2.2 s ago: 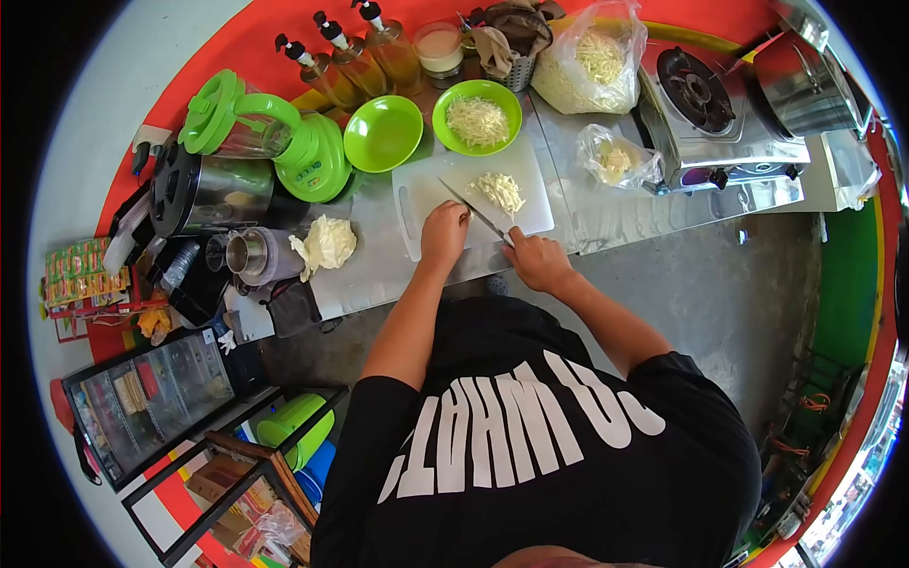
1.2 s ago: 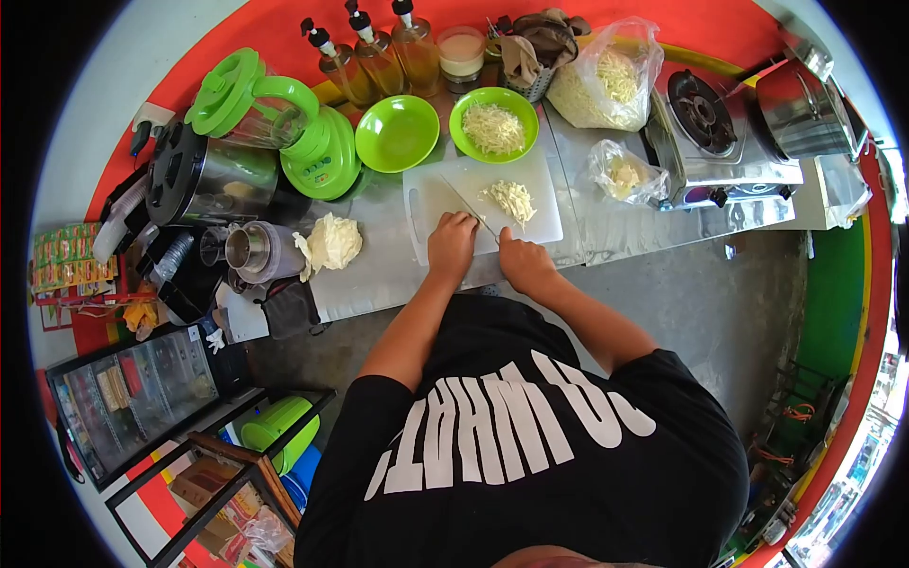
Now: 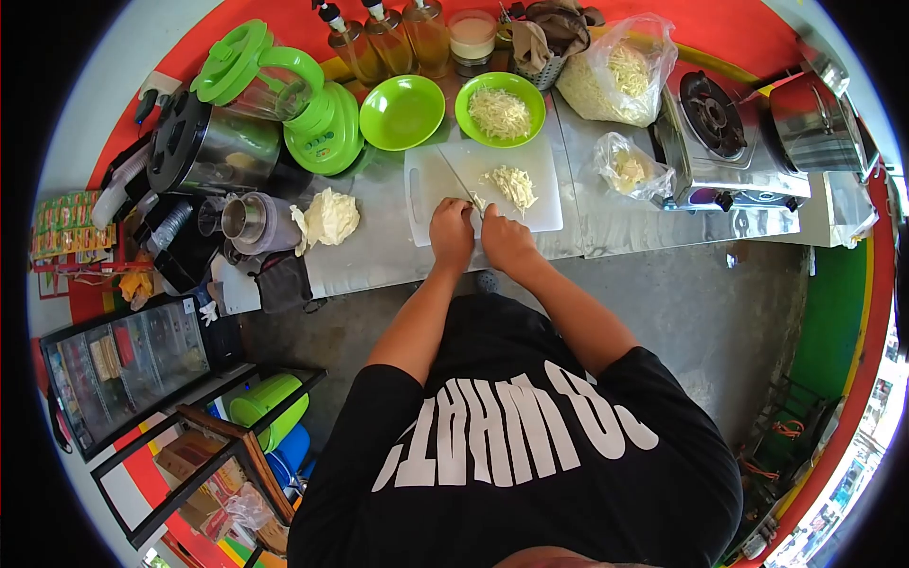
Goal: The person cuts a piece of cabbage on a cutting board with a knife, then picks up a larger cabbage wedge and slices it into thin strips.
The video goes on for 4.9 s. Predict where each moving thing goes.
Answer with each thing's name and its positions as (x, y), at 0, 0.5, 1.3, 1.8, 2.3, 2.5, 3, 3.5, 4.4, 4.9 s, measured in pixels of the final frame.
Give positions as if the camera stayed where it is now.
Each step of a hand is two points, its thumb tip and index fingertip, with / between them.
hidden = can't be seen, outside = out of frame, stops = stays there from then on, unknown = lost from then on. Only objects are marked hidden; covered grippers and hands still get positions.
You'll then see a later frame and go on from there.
kitchen knife: (467, 190) (467, 192) (471, 191) (475, 207) (481, 223) (468, 226) (425, 229) (467, 223) (475, 202) (478, 204)
larger pale cabbage piece: (300, 224) (300, 224) (300, 224) (300, 224) (300, 224) (297, 219) (292, 224) (388, 205) (461, 201) (462, 202)
left hand: (468, 209)/(470, 208) (466, 212)/(469, 210) (462, 219)/(460, 215) (420, 241)/(410, 241) (356, 230)/(348, 215) (319, 236)/(309, 219) (302, 249)/(290, 230) (379, 225)/(380, 211) (448, 214)/(461, 200) (449, 219)/(468, 197)
right hand: (493, 230)/(496, 221) (494, 244)/(496, 233) (497, 236)/(500, 225) (495, 248)/(507, 241) (507, 261)/(515, 249) (494, 265)/(501, 254) (454, 261)/(464, 248) (482, 263)/(494, 255) (479, 246)/(496, 242) (492, 252)/(498, 247)

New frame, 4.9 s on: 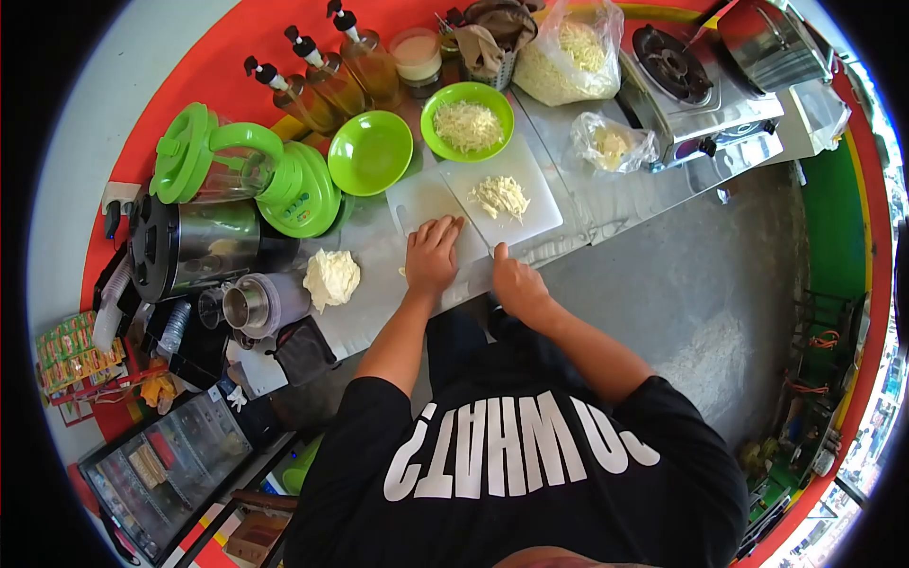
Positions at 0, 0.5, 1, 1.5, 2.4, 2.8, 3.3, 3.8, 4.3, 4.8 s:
kitchen knife: (473, 223) (467, 217) (464, 212) (462, 218) (461, 217) (459, 216) (452, 211) (449, 209) (452, 217) (455, 226)
left hand: (449, 246)/(461, 220) (449, 247)/(460, 220) (451, 250)/(458, 227) (450, 248)/(456, 226) (448, 248)/(453, 226) (449, 247)/(451, 226) (448, 246)/(450, 226) (446, 245)/(446, 229) stops
right hand: (501, 267)/(506, 260) (499, 267)/(502, 244) (495, 261)/(498, 240) (488, 265)/(493, 250) (487, 267)/(491, 248) (484, 262)/(488, 245) (482, 255)/(486, 239) (480, 252)/(483, 237) (482, 263)/(482, 247) (482, 271)/(483, 252)

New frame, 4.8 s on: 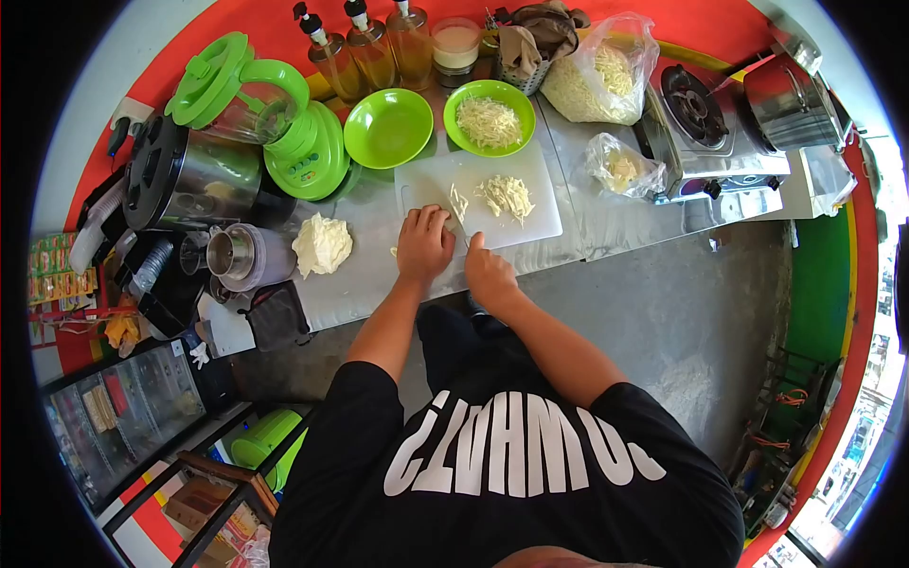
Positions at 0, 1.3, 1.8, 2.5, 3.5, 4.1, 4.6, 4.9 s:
kitchen knife: (457, 216) (449, 206) (448, 213) (448, 211) (480, 206) (469, 212) stops
right hand: (476, 266)/(480, 248) (469, 253)/(474, 240) (467, 263)/(472, 246) (466, 264)/(471, 248) (492, 255)/(503, 244) (484, 257)/(494, 251) (483, 268)/(489, 252) (481, 264)/(488, 247)

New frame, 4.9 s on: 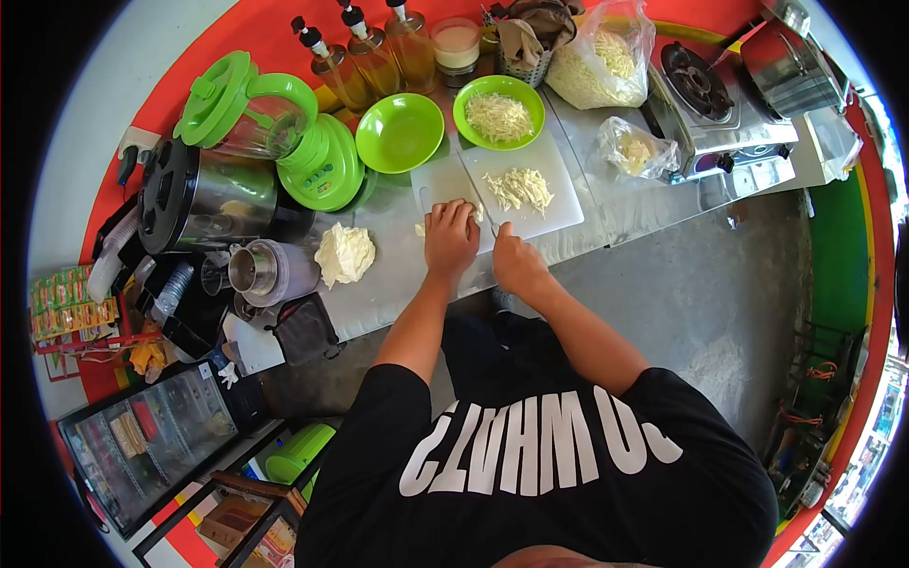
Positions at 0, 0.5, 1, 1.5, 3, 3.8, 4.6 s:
kitchen knife: (483, 204) (482, 213) (480, 211) (475, 203) (466, 203) (470, 215) (466, 214)
larger pale cabbage piece: (476, 212) (475, 217) (472, 219) (473, 216) (467, 219) (463, 219) (458, 218)
left hand: (471, 220)/(473, 208) (471, 221)/(472, 209) (471, 221)/(470, 213) (469, 218)/(468, 213) (465, 216)/(464, 211) (462, 216)/(460, 212) (458, 214)/(454, 214)
right hand: (507, 259)/(512, 241) (501, 270)/(507, 250) (500, 268)/(505, 253) (497, 260)/(501, 241) (490, 260)/(494, 241) (493, 270)/(497, 254) (490, 264)/(493, 247)

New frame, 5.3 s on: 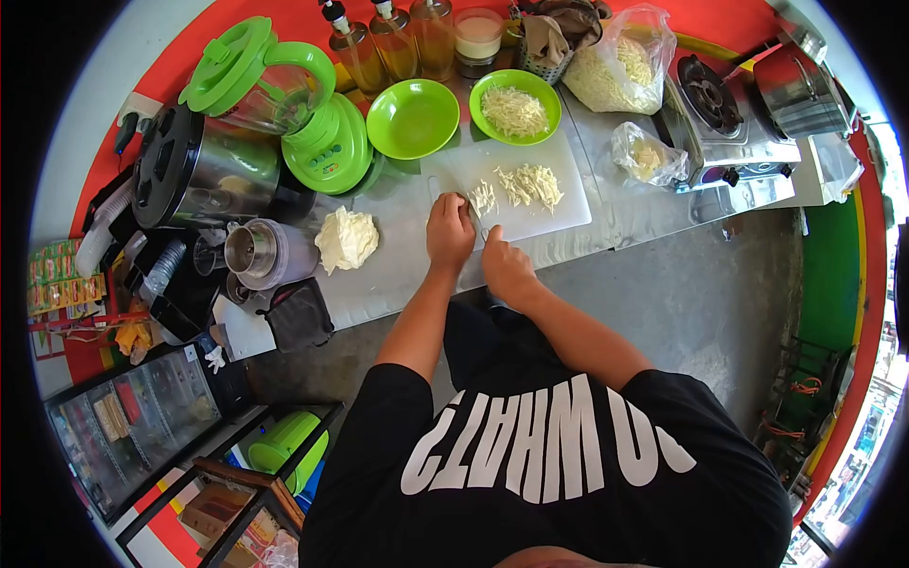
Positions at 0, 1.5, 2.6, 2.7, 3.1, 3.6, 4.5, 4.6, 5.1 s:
kitchen knife: (473, 212) (491, 203) (483, 209) (479, 205) (481, 207) (482, 208) (479, 206) stops
left hand: (462, 205)/(462, 203) (475, 220)/(474, 204) stops
right hand: (494, 261)/(498, 243) (503, 247)/(515, 241) (512, 270)/(511, 245) (509, 267)/(510, 240) (515, 276)/(514, 248) (515, 268)/(516, 241) (503, 261)/(506, 246) (501, 260)/(505, 247) (497, 257)/(501, 240)

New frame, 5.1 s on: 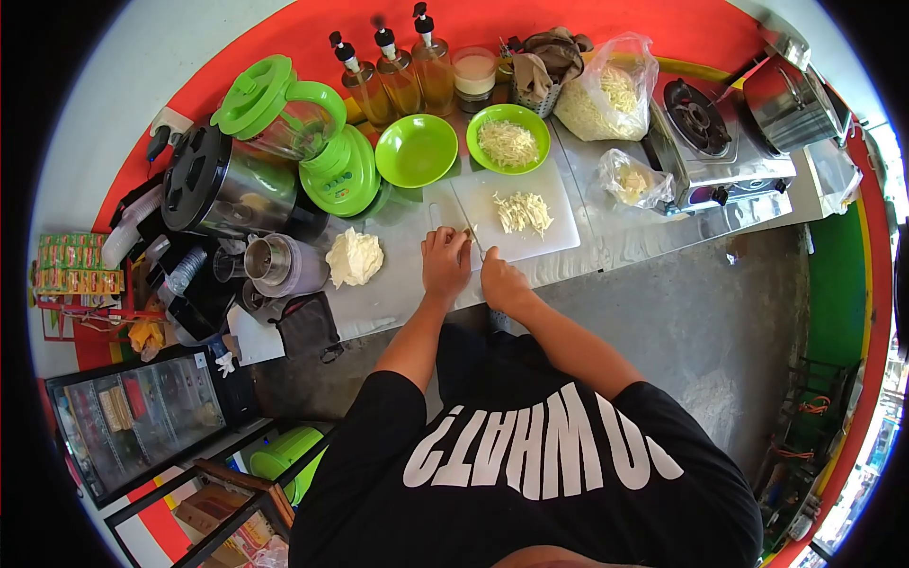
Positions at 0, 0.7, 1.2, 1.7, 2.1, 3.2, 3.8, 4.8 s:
kitchen knife: (470, 227) (495, 222) (479, 232) (477, 230) (476, 233) (469, 235) (484, 241) (480, 232)
right hand: (490, 278)/(495, 262) (508, 269)/(519, 258) (507, 270)/(510, 261) (508, 274)/(508, 257) (504, 272)/(505, 257) (500, 285)/(502, 267) (510, 278)/(515, 272) (510, 270)/(512, 261)

